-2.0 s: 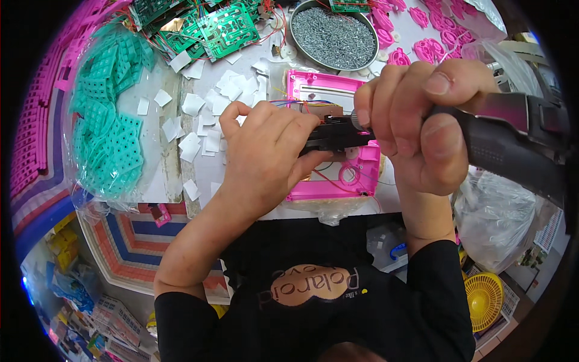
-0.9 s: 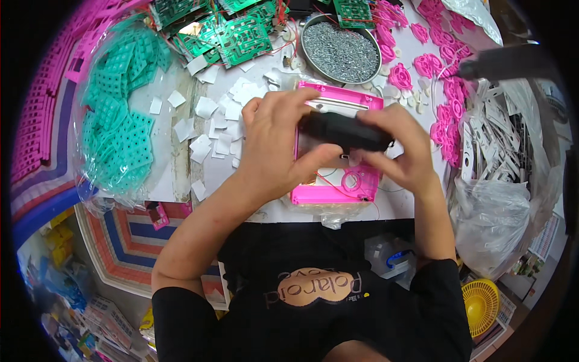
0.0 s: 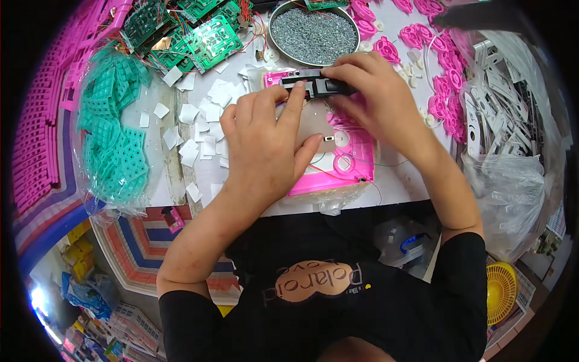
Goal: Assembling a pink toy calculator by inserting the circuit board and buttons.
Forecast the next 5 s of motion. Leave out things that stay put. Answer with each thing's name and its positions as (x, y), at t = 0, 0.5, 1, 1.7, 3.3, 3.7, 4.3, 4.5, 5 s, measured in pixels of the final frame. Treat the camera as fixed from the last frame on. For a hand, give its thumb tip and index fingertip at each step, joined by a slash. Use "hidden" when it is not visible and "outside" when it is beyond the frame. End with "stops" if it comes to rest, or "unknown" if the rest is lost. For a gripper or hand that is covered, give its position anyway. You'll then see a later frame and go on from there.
dark gray electric screwdriver: (479, 15) (381, 2) (445, 11) (509, 102) (502, 16) stops
pink toy panel with circuit board fitted: (322, 132) (322, 132) (322, 132) (322, 132) (173, 275) (197, 219) hidden hidden hidden
left hand: (313, 137)/(301, 86) (305, 37)/(299, 34) (316, 33)/(301, 34) (345, 121)/(344, 115) (160, 267)/(158, 258) (197, 241)/(208, 240) (322, 176)/(311, 168) (326, 170)/(312, 166) (331, 166)/(320, 160)

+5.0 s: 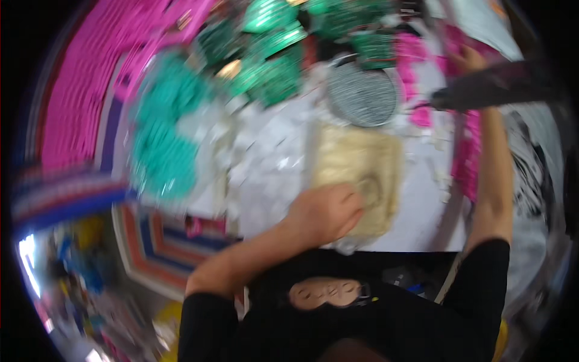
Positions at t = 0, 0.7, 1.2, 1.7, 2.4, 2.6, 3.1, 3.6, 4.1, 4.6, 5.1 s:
pink round dial knob: hidden (361, 240) (366, 215) (370, 192) stops
pink toy panel frame with keypad grid: hidden hidden hidden hidden (129, 74) (138, 63) (87, 46) (365, 183) (337, 169) (355, 174) (362, 175)
white printed faceplate: hidden hidden hidden hidden hidden hidden hidden hidden hidden (450, 225) (342, 208)
left hand: (360, 213)/(353, 206) (356, 254)/(354, 226) (356, 278)/(356, 257) (348, 237)/(363, 212) (238, 40)/(234, 22) (142, 65)/(131, 64) (120, 69)/(104, 80) (309, 198)/(283, 136) (306, 180)/(287, 131) (295, 205)/(310, 142) (305, 197)/(277, 137)
right hand: (464, 64)/(466, 55) (384, 235)/(380, 225) (449, 198)/(448, 195) (383, 184)/(392, 184) unknown

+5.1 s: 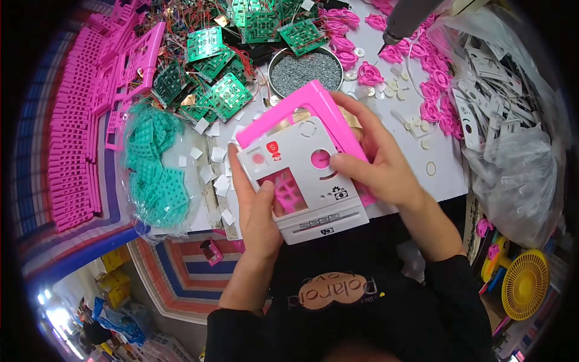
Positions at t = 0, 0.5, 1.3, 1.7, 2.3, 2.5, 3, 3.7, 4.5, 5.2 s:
pink toy panel frame with keypad grid: (306, 145) (299, 155) (295, 165) (290, 171) (290, 181) (285, 186) (277, 158) (291, 140) (342, 177) (318, 157)
white printed faceplate: (303, 181) (291, 180) (285, 194) (279, 199) (291, 206) (283, 207) (270, 177) (290, 151) (331, 200) (309, 129)
left hand: (268, 183)/(234, 144) (260, 185)/(225, 137) (261, 194)/(225, 153) (259, 201)/(228, 157) (262, 221)/(225, 175) (259, 218)/(222, 182) (226, 175)/(202, 151) (214, 150)/(241, 149) (288, 185)/(300, 168) (312, 191)/(334, 166)
right hand: (336, 161)/(338, 98) (326, 174)/(312, 128) (315, 195)/(306, 144) (309, 206)/(300, 153) (315, 195)/(297, 157) (314, 193)/(295, 160) (329, 218)/(313, 166) (338, 180)/(332, 170) (361, 142)/(354, 126) (351, 177)/(344, 124)

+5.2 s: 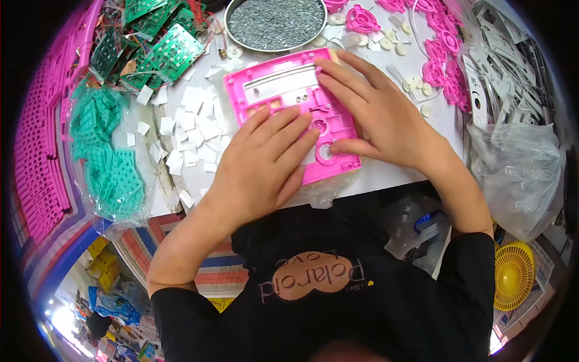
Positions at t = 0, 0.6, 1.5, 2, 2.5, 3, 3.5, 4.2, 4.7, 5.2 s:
dark gray electric screwdriver: hidden hidden hidden hidden (369, 0) (436, 28) (458, 171) (442, 112) (473, 65) hidden
small white plastic gear: hidden (387, 36) (351, 82) (318, 126) stops
left hand: (284, 164)/(313, 133) (295, 167)/(316, 132) (299, 162)/(306, 132) (265, 32)/(259, 25) (284, 32)/(273, 33) (267, 17)/(256, 18) (319, 163)/(323, 155) (326, 153)/(315, 127) (161, 135)/(151, 122) (146, 189)/(135, 187)
right hand: (334, 145)/(327, 78) (392, 47)/(394, 42) (326, 117)/(335, 110) (361, 83)/(377, 50) unknown

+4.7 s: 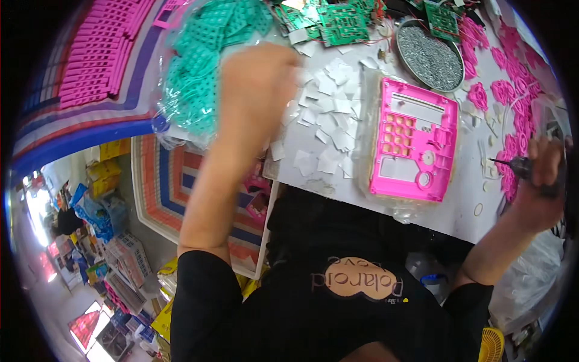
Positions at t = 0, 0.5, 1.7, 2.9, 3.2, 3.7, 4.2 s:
teal rubber keypad: hidden (259, 99) (397, 139) stops
brown-backed circuit board with wires: hidden hidden hidden outside hidden hidden (333, 83)
left hand: (296, 80)/(297, 62) (257, 116)/(262, 105) (326, 105)/(332, 76) outside unknown

